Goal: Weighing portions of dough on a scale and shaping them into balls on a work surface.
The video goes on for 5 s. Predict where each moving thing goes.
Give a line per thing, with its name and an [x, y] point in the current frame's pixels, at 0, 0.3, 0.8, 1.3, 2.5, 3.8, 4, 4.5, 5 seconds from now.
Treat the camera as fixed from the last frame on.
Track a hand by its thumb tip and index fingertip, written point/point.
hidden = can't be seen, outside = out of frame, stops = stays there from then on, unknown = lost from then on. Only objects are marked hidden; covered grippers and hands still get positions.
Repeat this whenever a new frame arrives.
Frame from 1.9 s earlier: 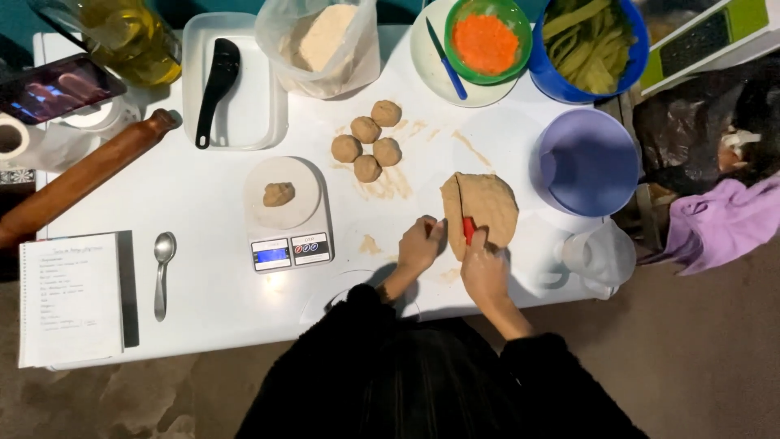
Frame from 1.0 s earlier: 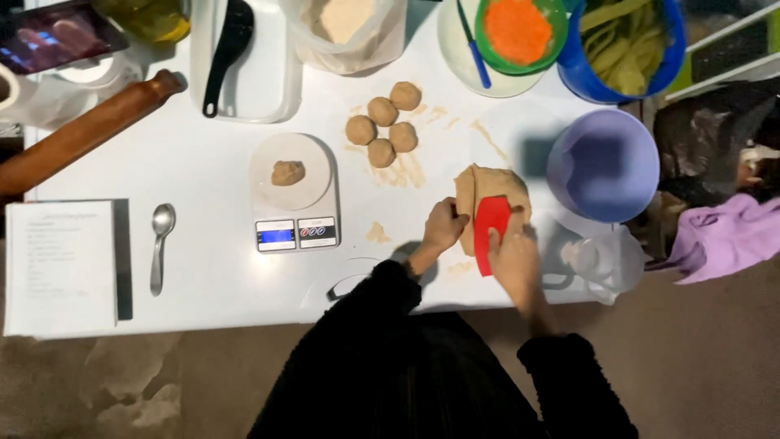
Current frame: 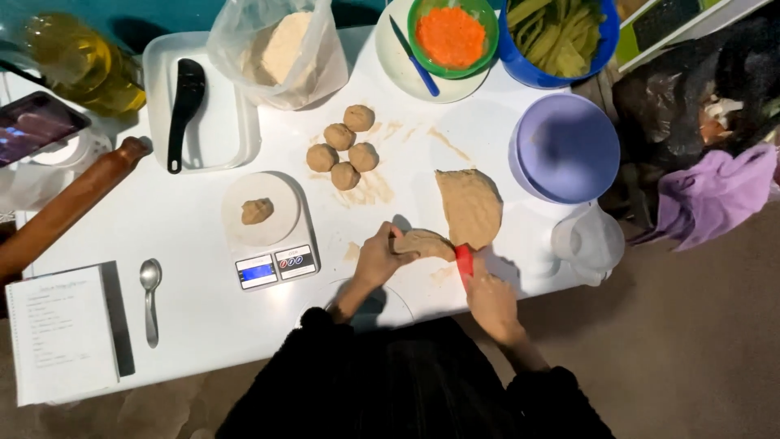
red dough scraper: [464, 262] [469, 266] [390, 233] [391, 226] [441, 244] [435, 237] [420, 246] [375, 274] [303, 277]
long strip of dough: [423, 244] [384, 247] [409, 230] [407, 237] stops
wedge-shaped dough piece: hidden hidden hidden [381, 256] [261, 221] [261, 224] [259, 218] stops
left hand: [416, 256]/[397, 238] [404, 260]/[393, 241] [392, 265]/[373, 231] [386, 267]/[374, 248] [354, 317]/[358, 313] [267, 236]/[239, 222] [261, 230]/[236, 222] [256, 224]/[236, 210] [262, 228]/[243, 209]
right hand: [467, 278]/[477, 254] [473, 264]/[492, 236] [396, 249]/[405, 233] [392, 238]/[402, 229] [444, 243]/[469, 211] [441, 230]/[460, 207] [426, 241]/[437, 218] [381, 267]/[382, 244] [297, 276]/[258, 221]

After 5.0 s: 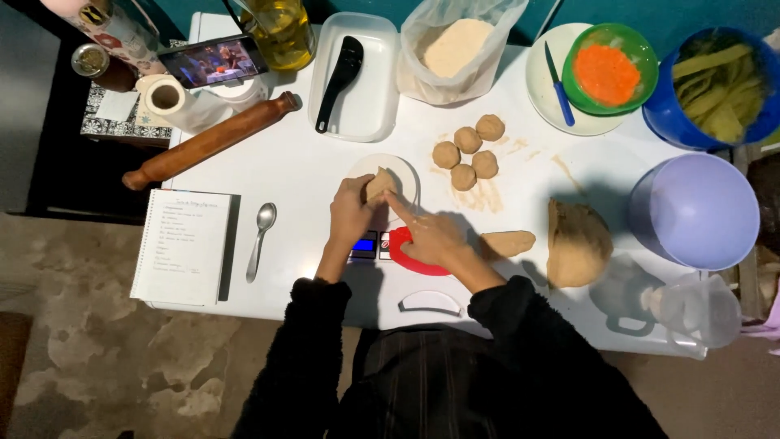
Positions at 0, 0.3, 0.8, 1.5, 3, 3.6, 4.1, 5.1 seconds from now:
red dough scraper: [412, 252] [410, 250] [407, 252] [497, 267] [542, 249] [590, 258] [570, 262] [598, 257]
rounded dough portion: [384, 193] [384, 193] [384, 193] [384, 193] [384, 193] [384, 193] [384, 193] [394, 180]
wedge-shaped dough piece: [379, 184] [371, 183] [373, 167] [447, 221] [456, 237] stops
left hand: [385, 198]/[372, 176] [374, 177]/[373, 182] [359, 167]/[370, 176] [442, 234]/[436, 215] [390, 205]/[382, 178] [267, 240]/[273, 227] [265, 245]/[281, 243] [407, 180]/[384, 160]
right hand: [405, 250]/[389, 189] [402, 244]/[383, 191] [400, 236]/[392, 201] [484, 266]/[497, 248] [557, 245]/[565, 243] [608, 255]/[624, 247] [587, 256]/[601, 259] [501, 228]/[511, 210]

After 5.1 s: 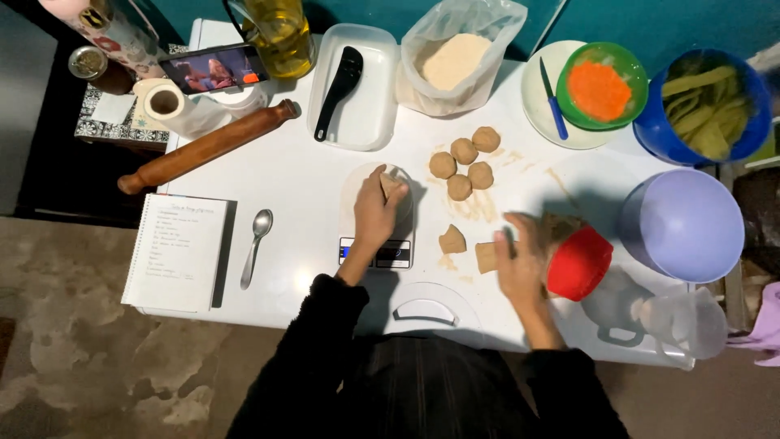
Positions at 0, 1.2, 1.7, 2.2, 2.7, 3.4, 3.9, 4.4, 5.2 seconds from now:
rounded dough portion: [391, 185] [479, 222] [523, 227] [473, 225] [547, 240] [505, 228] [573, 250] [489, 256] [493, 163]
wedge-shaped dough piece: [452, 240] hidden hidden hidden hidden hidden hidden hidden [434, 239]
left hand: [405, 186]/[382, 166] [443, 195]/[472, 219] [520, 257]/[508, 215] [473, 203]/[486, 225] [513, 247]/[502, 213] [480, 209]/[521, 222] [516, 254]/[500, 198] [467, 228]/[508, 258] [428, 248]/[423, 238]
right hand: [497, 234]/[507, 216] [495, 263]/[506, 207] [563, 198]/[513, 211] [514, 250]/[503, 227] [583, 200]/[566, 236] [543, 270]/[527, 209] [631, 240]/[576, 259] [577, 264]/[524, 220] [486, 176]/[495, 151]

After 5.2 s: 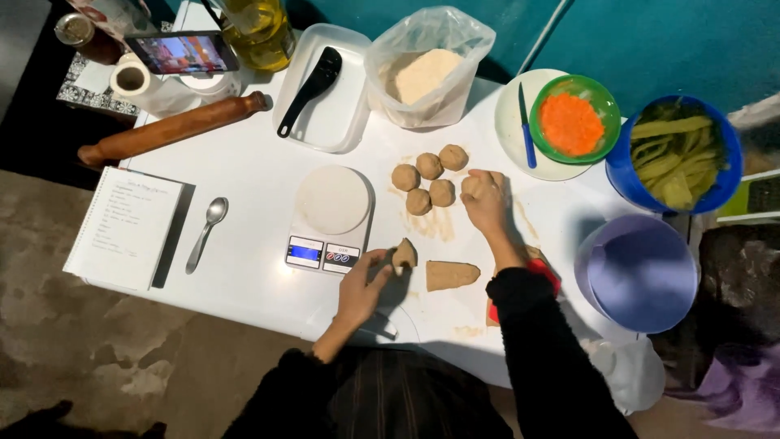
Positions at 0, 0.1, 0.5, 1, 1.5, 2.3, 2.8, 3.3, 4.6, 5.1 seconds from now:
red dough scraper: [540, 280] [540, 280] [540, 280] [521, 296] [516, 295] [424, 282] [434, 267] [435, 297] [514, 288] [496, 284]
wedge-shaped dough piece: [403, 255] [408, 256] [404, 244] [344, 202] [337, 205] stops
small sliver of dough: hidden hidden hidden hidden hidden hidden hidden [421, 286] [303, 207] [303, 207]
left hand: [388, 265]/[387, 254] [397, 273]/[390, 247] [401, 252]/[399, 224] [360, 224]/[339, 192] [428, 328]/[432, 316] [403, 296]/[406, 275] [440, 283]/[439, 269] [424, 294]/[428, 282] [223, 246]/[242, 247] [224, 235]/[248, 233]
right hand: [463, 199]/[474, 174] [464, 194]/[474, 165] [493, 236]/[508, 209] [535, 289]/[557, 276] [511, 302]/[561, 287] [450, 288]/[468, 266] [442, 285]/[455, 267] [446, 295]/[461, 275] [521, 295]/[562, 289] [465, 280]/[483, 275]

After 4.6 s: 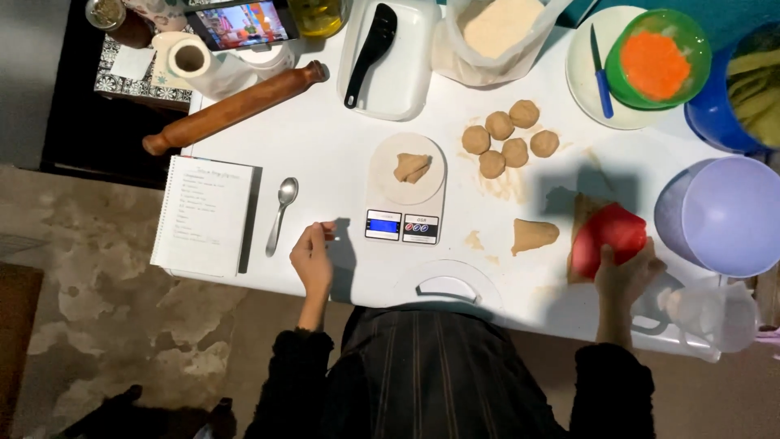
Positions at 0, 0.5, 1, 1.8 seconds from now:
left hand: [317, 225]/[331, 224] [311, 213]/[328, 210] [344, 212]/[371, 210] [314, 206]/[350, 205]
right hand: [607, 247]/[651, 238] [559, 237]/[575, 231] [460, 223]/[452, 223] [420, 212]/[431, 184]

